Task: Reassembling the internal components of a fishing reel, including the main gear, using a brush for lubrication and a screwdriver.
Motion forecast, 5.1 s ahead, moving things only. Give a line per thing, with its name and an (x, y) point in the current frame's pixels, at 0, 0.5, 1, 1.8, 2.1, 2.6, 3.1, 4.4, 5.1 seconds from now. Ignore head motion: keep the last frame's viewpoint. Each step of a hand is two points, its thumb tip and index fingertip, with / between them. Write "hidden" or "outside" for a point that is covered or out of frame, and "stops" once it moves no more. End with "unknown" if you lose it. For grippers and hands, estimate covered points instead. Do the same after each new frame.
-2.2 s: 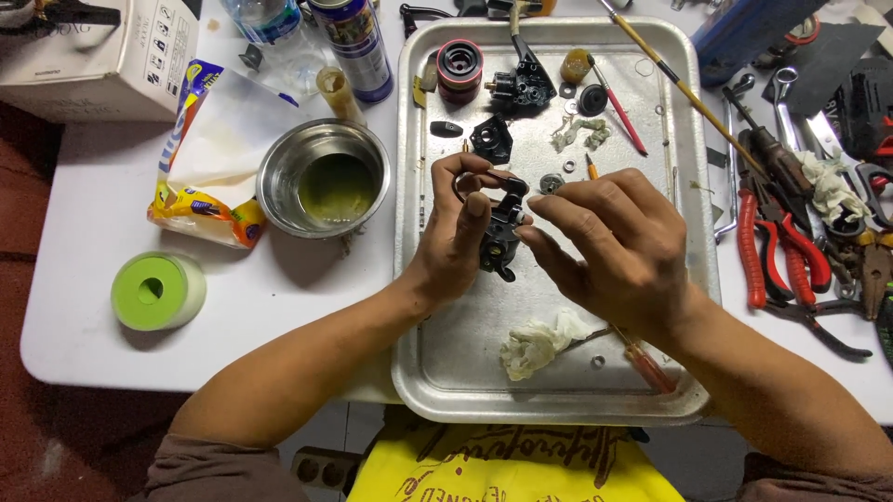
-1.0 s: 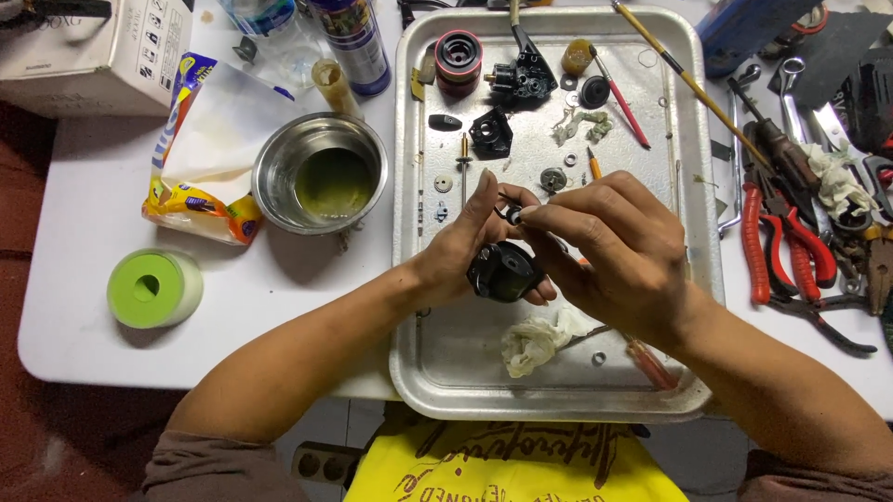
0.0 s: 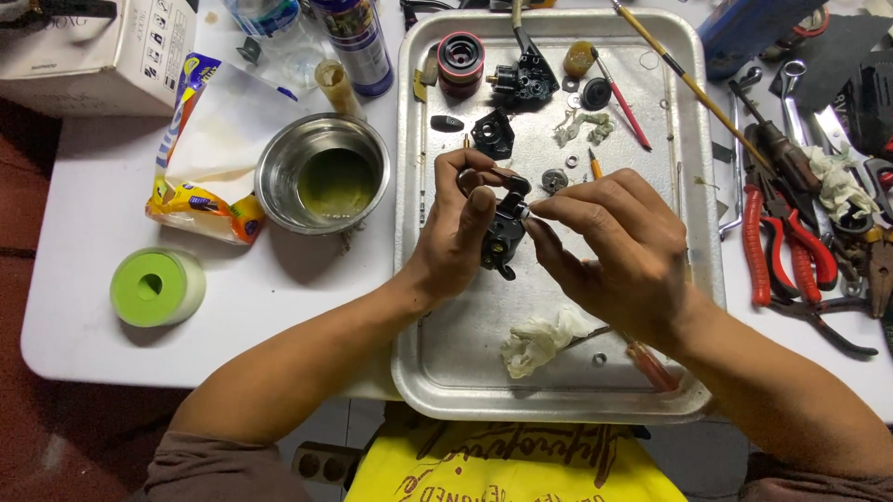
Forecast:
black reel rotor with bail wire: (502, 234) (502, 233) (496, 232) (510, 282) (504, 270) (450, 210) (484, 256) (497, 261) (496, 256)
tiny white plastic bushing: (526, 209) (525, 209) (540, 207) (576, 179) (563, 186) hidden hidden (530, 205) (520, 199)
left hand: (484, 194)/(491, 167) (486, 197)/(487, 165) (465, 184)/(489, 167) (487, 293)/(553, 162) (462, 247)/(542, 148) (369, 144)/(472, 121) (507, 184)/(525, 196) (521, 203)/(539, 202) (516, 201)/(529, 208)
right hand: (525, 217)/(538, 207) (526, 218)/(541, 205) (546, 218)/(548, 206) (591, 184)/(580, 177) (576, 191)/(567, 182) (565, 227)/(561, 224) (548, 173)/(555, 157) (528, 208)/(543, 195) (590, 154)/(610, 123)

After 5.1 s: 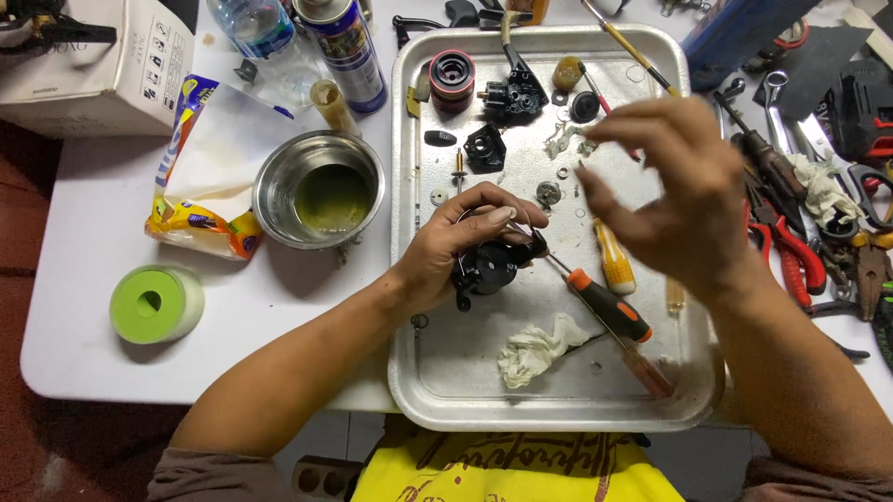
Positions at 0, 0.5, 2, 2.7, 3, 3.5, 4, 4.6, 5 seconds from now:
black reel rotor with bail wire: (488, 268) (485, 266) (484, 273) (487, 275) (488, 275) (488, 280) stops
small pink-handled brush: (601, 100) (602, 103) (599, 231) (587, 243) (581, 257) (601, 224) (579, 256) (591, 255) (584, 250)
tiny white plastic bushing: (511, 212) (505, 207) (502, 217) (505, 222) (507, 221) (507, 229) (509, 224) (514, 236) (514, 242)
left hand: (507, 214)/(520, 220) (500, 206)/(517, 217) (496, 216)/(519, 220) (501, 223)/(519, 225) (501, 224)/(518, 228) (500, 230)/(537, 229) (500, 231)/(534, 232) (504, 235)/(527, 238) (507, 243)/(524, 248)
right hand: (577, 168)/(595, 138) (610, 109)/(637, 106) (584, 225)/(561, 223) (565, 244)/(557, 226) (554, 260)/(559, 231) (591, 224)/(587, 217) (565, 259)/(556, 234) (574, 255)/(567, 238) (569, 260)/(567, 238)

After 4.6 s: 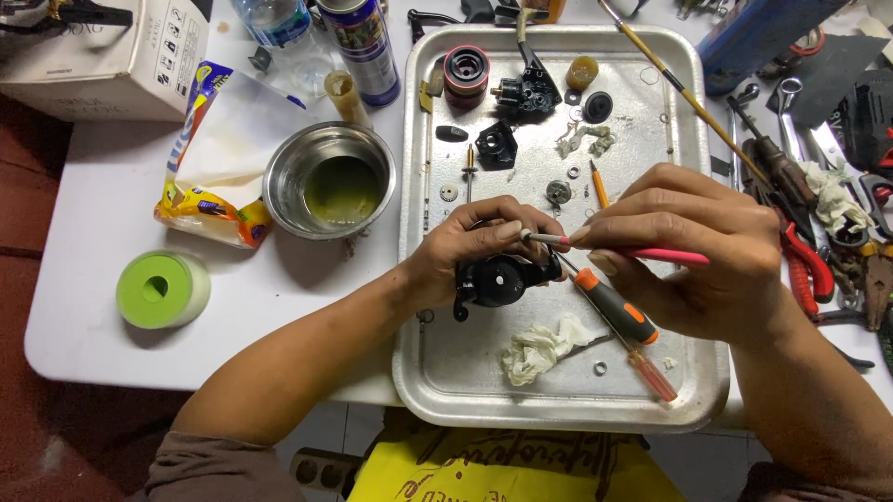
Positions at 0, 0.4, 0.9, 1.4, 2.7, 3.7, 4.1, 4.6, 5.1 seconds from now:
black reel rotor with bail wire: (497, 279) (497, 282) (496, 281) (496, 277) (484, 228) (488, 229) (490, 228) stops
small pink-handled brush: (618, 250) (613, 245) (706, 251) (581, 238) (547, 269) (547, 274) (538, 273) (539, 271) (665, 189)
tiny white plastic bushing: (525, 233) (524, 239) (526, 237) (525, 230) (507, 259) (509, 249) (505, 247) (512, 240) hidden
left hand: (515, 232)/(537, 236) (518, 240)/(534, 246) (517, 239)/(538, 243) (514, 235)/(541, 235) (463, 192)/(483, 175) (468, 194)/(477, 172) (455, 199)/(474, 175) (479, 224)/(472, 184) (467, 186)/(477, 169)
right hand: (588, 253)/(581, 236) (583, 258)/(581, 235) (671, 242)/(637, 217) (546, 250)/(547, 215) (505, 265)/(517, 253) (504, 257)/(521, 244) (499, 259)/(518, 240) (506, 252)/(532, 240) (632, 153)/(606, 154)

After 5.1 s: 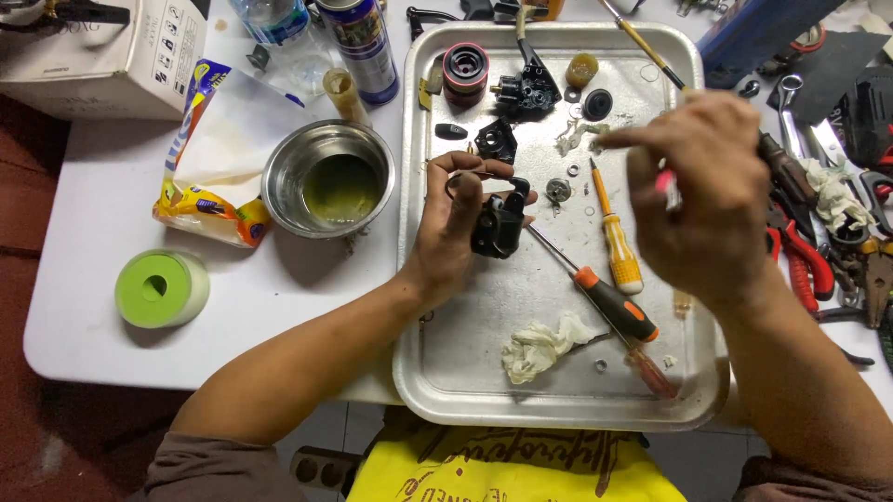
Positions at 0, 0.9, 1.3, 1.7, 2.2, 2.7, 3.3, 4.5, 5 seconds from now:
black reel rotor with bail wire: (497, 226) (500, 242) (496, 240) (497, 239) (494, 238) (499, 246) (500, 246) (492, 233) (493, 232)
small pink-handled brush: (667, 185) (637, 70) (644, 75) (644, 74) (663, 52) (617, 165) (614, 168) (569, 206) (567, 204)
left hand: (468, 182)/(478, 166) (470, 175)/(504, 166) (463, 165)/(507, 171) (468, 169)/(511, 167) (464, 167)/(505, 171) (481, 182)/(502, 175) (486, 188)/(502, 177) (460, 167)/(485, 174) (468, 174)/(479, 170)
right hand: (635, 149)/(608, 150) (625, 70)/(626, 66) (623, 75)/(624, 68) (627, 71)/(628, 67) (667, 37)/(665, 45) (629, 139)/(604, 161) (628, 142)/(611, 157) (571, 211)/(562, 202) (570, 218)/(564, 199)

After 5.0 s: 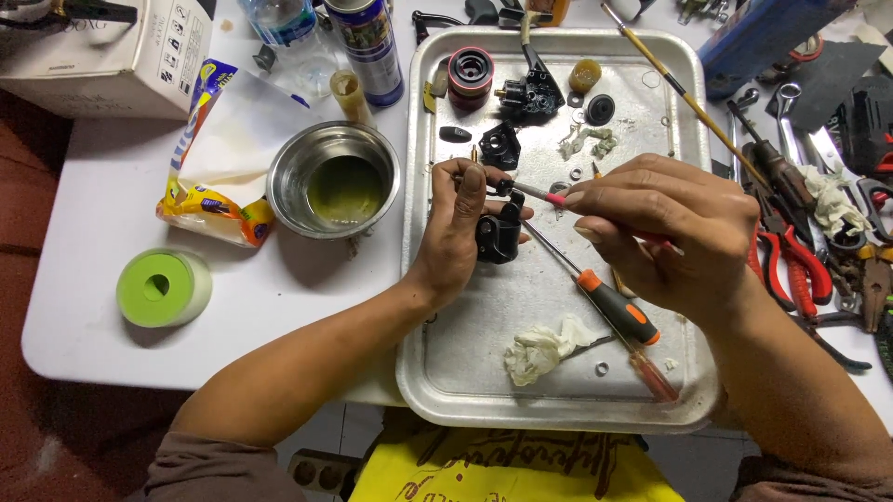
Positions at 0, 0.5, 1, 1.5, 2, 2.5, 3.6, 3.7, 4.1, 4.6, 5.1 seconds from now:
black reel rotor with bail wire: (498, 234) (499, 234) (501, 239) (500, 239) (500, 239) (499, 238) (499, 262) (500, 262) (498, 257) (498, 252) (500, 242)
small pink-handled brush: (575, 206) (575, 219) (593, 212) (583, 219) (592, 209) (667, 118) (621, 103) (620, 104) (620, 110) (633, 120) (633, 120)
left hand: (475, 177)/(485, 173) (475, 177)/(487, 176) (479, 178)/(490, 175) (477, 176)/(491, 173) (479, 176)/(492, 176) (470, 171)/(495, 175) (474, 178)/(529, 196) (472, 178)/(531, 196) (463, 171)/(528, 189) (462, 170)/(522, 189) (453, 161)/(500, 190)
right hand: (578, 221)/(572, 202) (568, 230)/(564, 215) (591, 220)/(578, 204) (584, 228)/(576, 210) (604, 217)/(591, 206) (678, 121)/(655, 111) (626, 123)/(630, 98) (622, 128)/(629, 102) (620, 130)/(630, 103) (643, 111)/(659, 84) (685, 175)/(692, 159)

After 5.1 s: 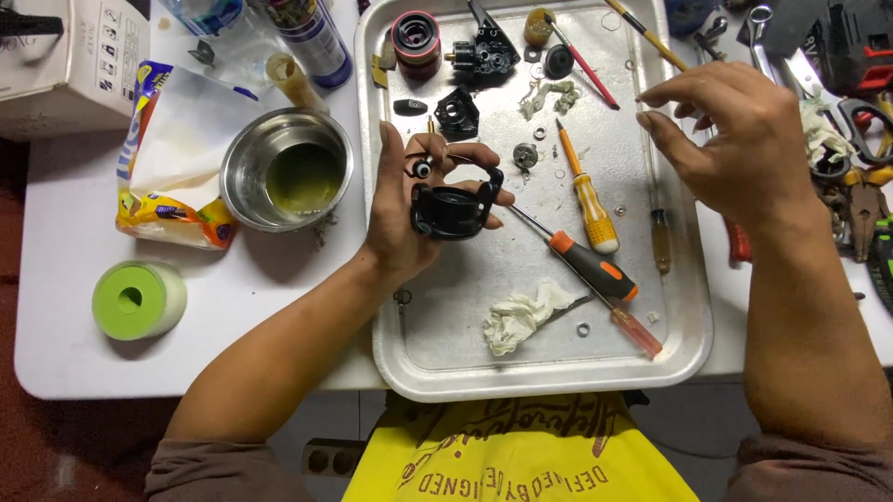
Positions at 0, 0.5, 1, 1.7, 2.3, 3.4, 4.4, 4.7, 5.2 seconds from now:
black reel rotor with bail wire: (449, 211) (453, 210) (454, 209) (454, 212) (454, 212) (419, 181) (449, 217) (464, 244) (462, 238)
small silver metal ring: (583, 329) (583, 329) (583, 329) (583, 329) (583, 329) (583, 329) (578, 310) (517, 172) (485, 183)
left hand: (384, 132)/(444, 157) (410, 130)/(456, 150) (405, 129)/(461, 144) (408, 130)/(458, 148) (415, 138)/(458, 147) (350, 112)/(408, 118) (421, 138)/(458, 161) (472, 190)/(500, 178) (477, 188)/(490, 178)
right hand: (644, 117)/(649, 98) (639, 172)/(644, 166) (635, 206)/(628, 183) (623, 220)/(626, 204) (622, 210)/(623, 198) (595, 261)/(578, 238) (596, 329)/(577, 303) (517, 183)/(530, 158) (476, 193)/(487, 170)

